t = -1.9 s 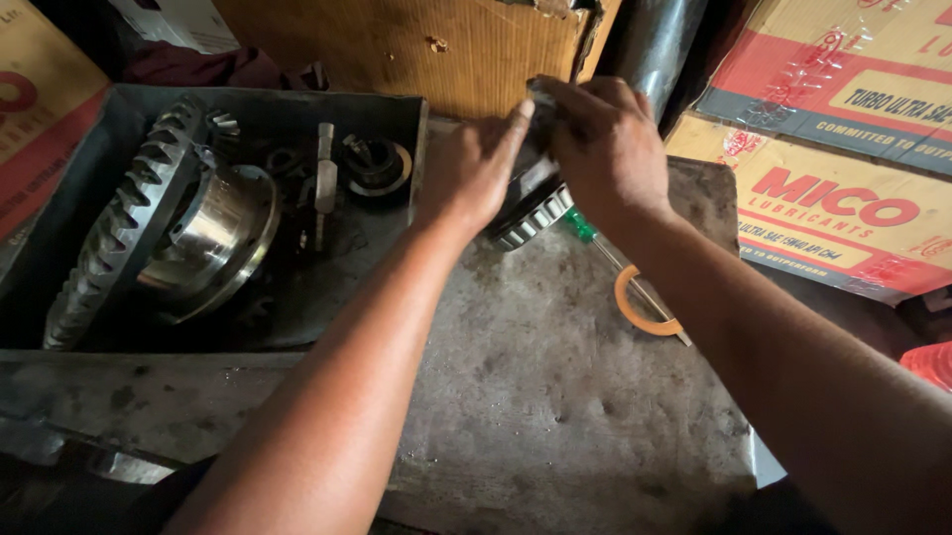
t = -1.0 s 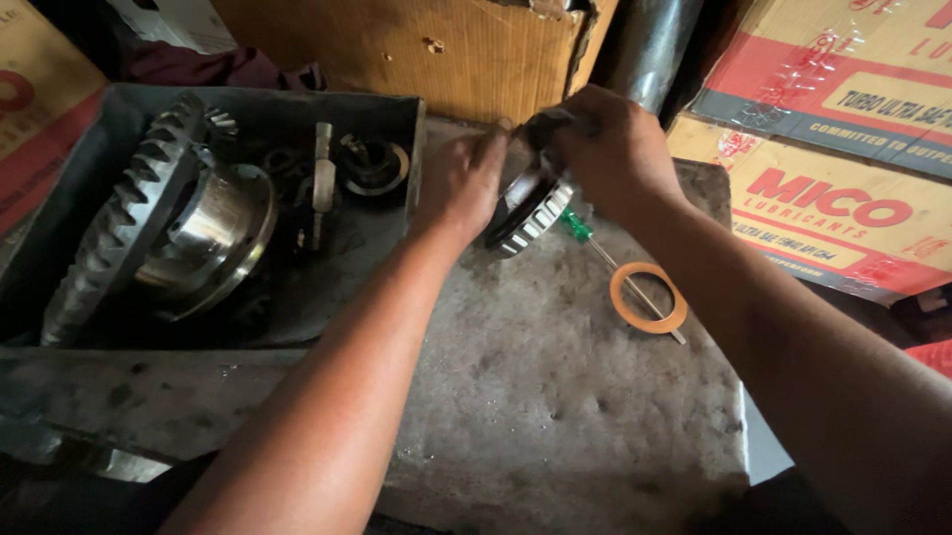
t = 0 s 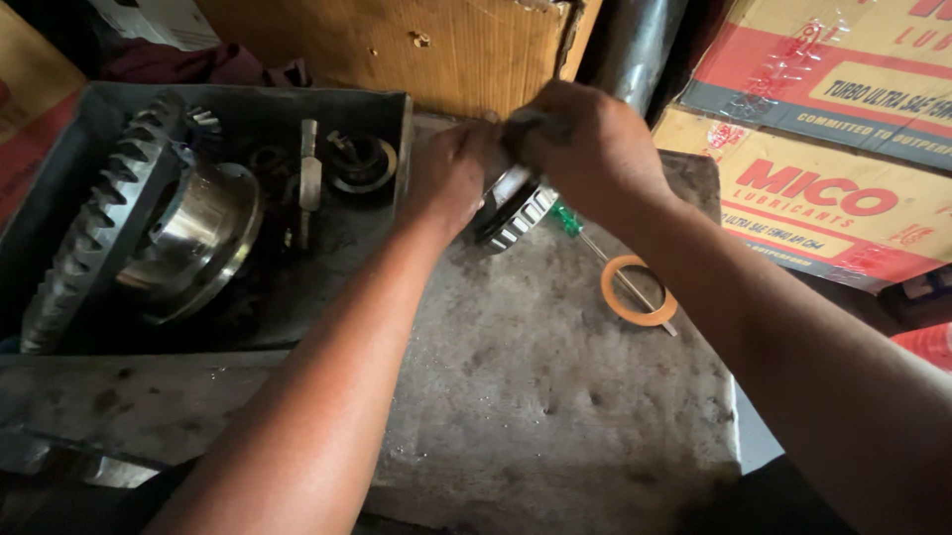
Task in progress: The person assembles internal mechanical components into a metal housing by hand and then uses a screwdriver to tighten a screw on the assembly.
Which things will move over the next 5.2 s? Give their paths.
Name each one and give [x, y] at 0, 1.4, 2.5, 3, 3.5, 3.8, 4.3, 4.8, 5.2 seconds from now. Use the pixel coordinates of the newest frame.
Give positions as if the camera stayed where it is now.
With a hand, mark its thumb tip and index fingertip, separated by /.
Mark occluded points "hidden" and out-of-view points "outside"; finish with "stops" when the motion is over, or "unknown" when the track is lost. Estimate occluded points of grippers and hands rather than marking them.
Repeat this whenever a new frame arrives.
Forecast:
greasy blue-grey rag: [527, 134] [539, 139] [497, 117] [520, 146] [514, 147] [519, 151] [623, 71] [667, 202] [730, 87]
left hand: [487, 121]/[495, 149] [516, 140]/[504, 146] [485, 110]/[482, 127] [509, 106]/[498, 110] [490, 97]/[481, 120] [485, 98]/[477, 128] [535, 137]/[514, 135] [542, 171]/[503, 138] [544, 172]/[505, 137]
right hand: [520, 137]/[534, 119] [533, 137]/[532, 124] [494, 124]/[495, 86] [519, 171]/[537, 140] [509, 174]/[523, 133] [507, 177]/[522, 128] [607, 29]/[611, 39] [621, 155]/[651, 162] [753, 42]/[744, 36]

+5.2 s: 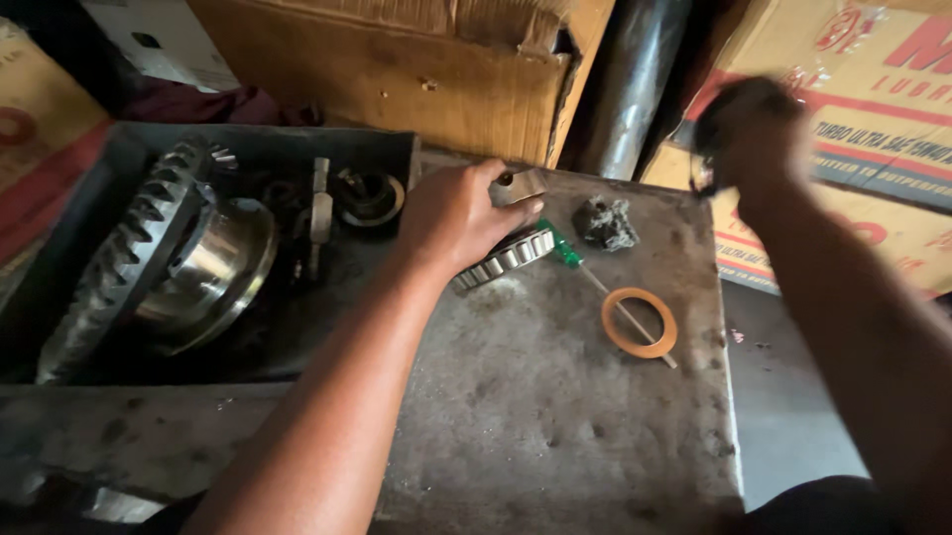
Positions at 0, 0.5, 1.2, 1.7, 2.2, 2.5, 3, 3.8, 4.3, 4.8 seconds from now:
metal housing with roller bearing: [503, 226] [505, 223] [518, 228] [483, 219] [483, 219] [483, 219] [483, 219] [496, 226] [501, 227] [500, 235]
greasy blue-grey rag: [714, 134] [554, 397] [546, 331] [546, 331] [546, 331] [487, 305] [580, 429] stops
green-handled screwdriver: [588, 273] [588, 273] [581, 258] [587, 173] [629, 138] [616, 146] [625, 119] [653, 26] [557, 106] [533, 138]
left hand: [541, 210]/[504, 177] [537, 210]/[502, 180] [535, 147]/[531, 175] [657, 190]/[619, 264] [699, 468]/[631, 454] [675, 471]/[624, 450] [617, 284]/[588, 277] [519, 166]/[506, 197] [508, 169]/[503, 191] [507, 171]/[497, 194]
right hand: [734, 93]/[725, 87] [500, 389]/[496, 369] [580, 272]/[591, 265] [595, 209]/[601, 202] [621, 148]/[627, 140] [610, 156]/[615, 148] [622, 132]/[626, 120] [630, 46]/[617, 31] [542, 129]/[528, 107] [512, 156]/[513, 134]

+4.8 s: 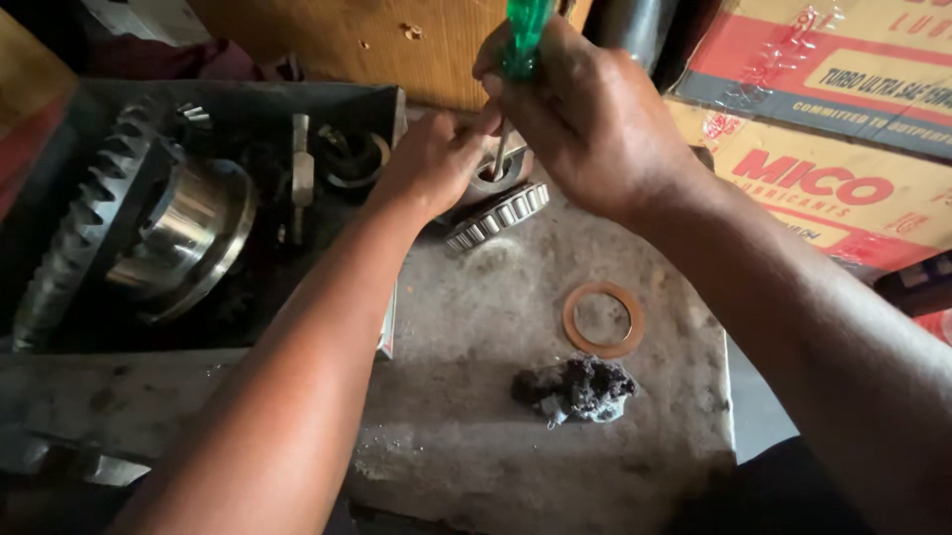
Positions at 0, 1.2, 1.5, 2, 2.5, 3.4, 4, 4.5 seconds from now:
green-handled screwdriver: [518, 74] [511, 87] [511, 74] [506, 76] [492, 94] [525, 89] [509, 109] [528, 96]
left hand: [499, 125]/[489, 151] [502, 123]/[494, 151] [495, 125]/[493, 143] [492, 129]/[491, 145] [497, 134]/[485, 161] [506, 118]/[483, 170] [504, 118]/[510, 159] [498, 126]/[485, 161]
right hand: [499, 100]/[500, 76] [494, 82]/[505, 77] [493, 77]/[509, 69] [481, 84]/[498, 73] [472, 101]/[491, 99] [507, 104]/[529, 94] [494, 116]/[523, 149] [494, 99]/[529, 143]

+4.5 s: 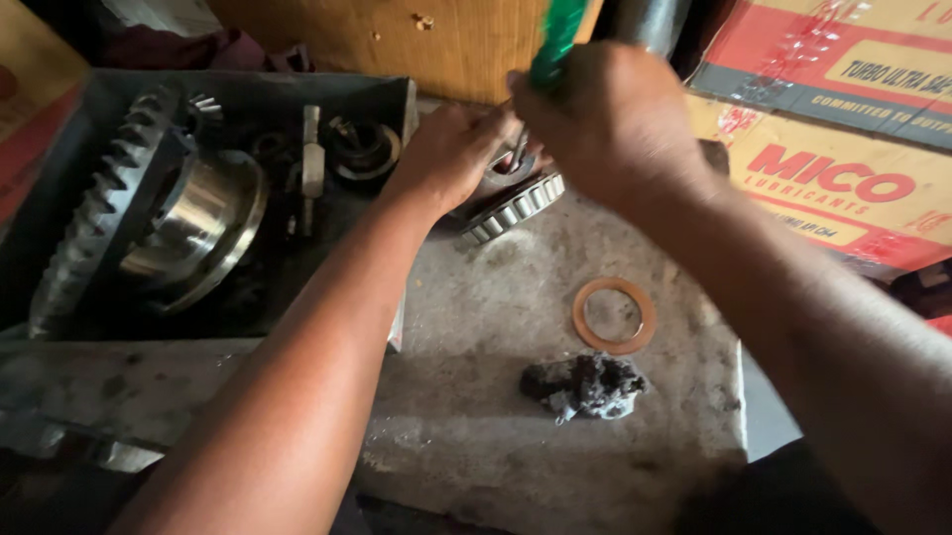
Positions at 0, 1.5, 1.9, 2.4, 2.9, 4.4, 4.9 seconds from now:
green-handled screwdriver: [543, 80] [540, 72] [559, 84] [546, 70] [555, 50] [520, 89] [534, 70]
left hand: [510, 112]/[496, 149] [511, 109]/[502, 146] [522, 102]/[507, 155] [518, 106]/[509, 149] [518, 102]/[503, 161] [498, 129]/[499, 142] [512, 115]/[498, 148]
right hand: [508, 83]/[542, 129] [521, 117]/[553, 135] [516, 119]/[554, 146] [525, 82]/[546, 99] [530, 64]/[560, 79] [504, 112]/[545, 114] [502, 104]/[533, 79]

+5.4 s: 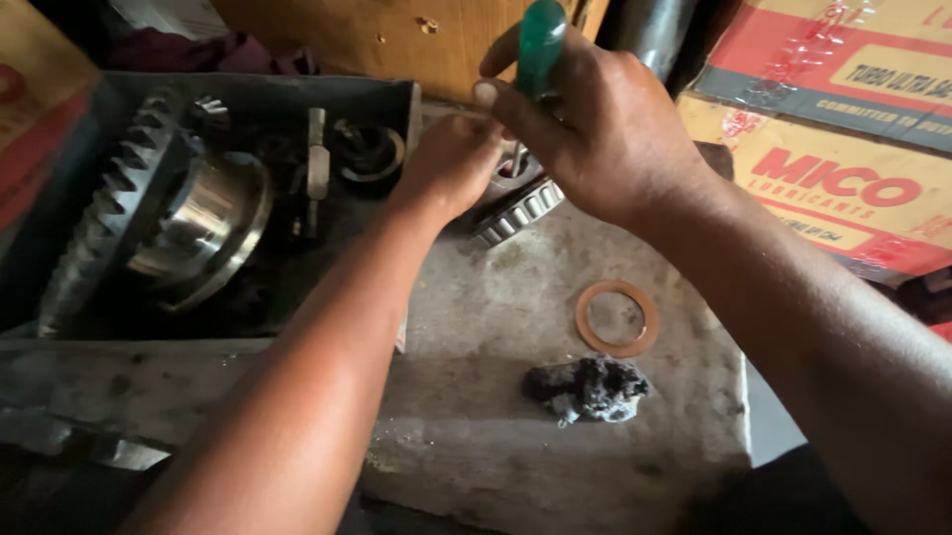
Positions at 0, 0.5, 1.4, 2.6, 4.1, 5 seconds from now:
metal housing with roller bearing: [512, 189] [505, 185] [507, 185] [513, 182] [504, 207] [498, 210]
green-handled screwdriver: [530, 92] [530, 109] [535, 106] [589, 70] [506, 76] [511, 94]
left hand: [503, 121]/[512, 137] [514, 112]/[509, 151] [515, 110]/[508, 154] [520, 111]/[495, 172] [508, 122]/[502, 143] [510, 116]/[506, 135]
right hand: [490, 101]/[501, 73] [512, 41]/[534, 72] [522, 23]/[537, 46] outside/[599, 17] [450, 96]/[511, 59] [450, 98]/[510, 76]

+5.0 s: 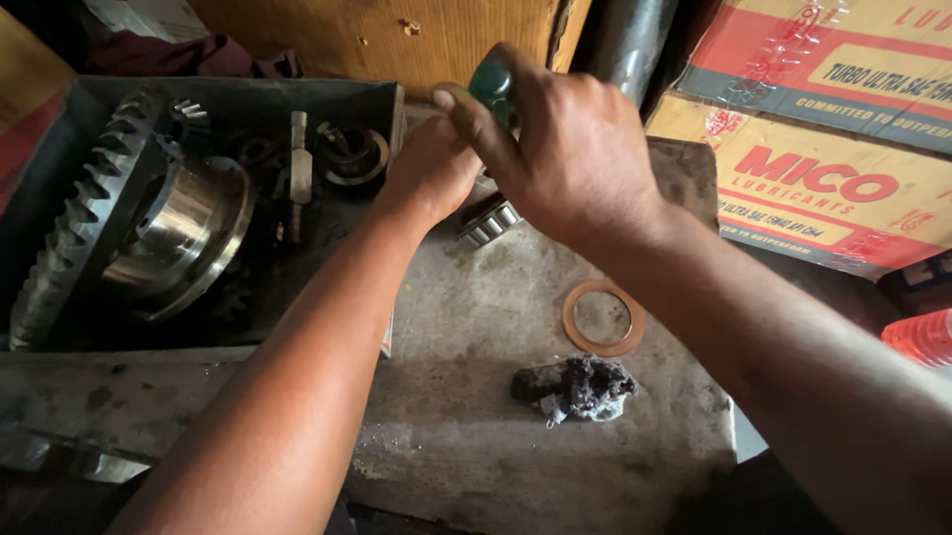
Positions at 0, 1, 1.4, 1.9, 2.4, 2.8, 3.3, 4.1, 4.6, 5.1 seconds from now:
metal housing with roller bearing: [488, 211] [495, 196] [497, 193] [498, 191] [504, 183] [507, 183] [503, 185] stops
green-handled screwdriver: [495, 95] [510, 58] [517, 59] [520, 95] [528, 102] [531, 97] [526, 97] [522, 105] [519, 115] [559, 89]
left hand: [498, 117]/[495, 136] [499, 126]/[494, 154] [500, 125]/[489, 161] [503, 117]/[498, 153] [508, 111]/[499, 152] [506, 113]/[496, 163] [510, 110]/[502, 159] [508, 112]/[495, 168] [503, 110]/[499, 161] [508, 109]/[488, 169]
right hand: [433, 100]/[495, 77] [462, 66]/[515, 79] [469, 69]/[521, 84] [482, 54]/[521, 82] [520, 26]/[529, 51] [509, 23]/[521, 57] [518, 28]/[525, 58] [507, 37]/[519, 55] [503, 42]/[533, 76] outside/[574, 41]

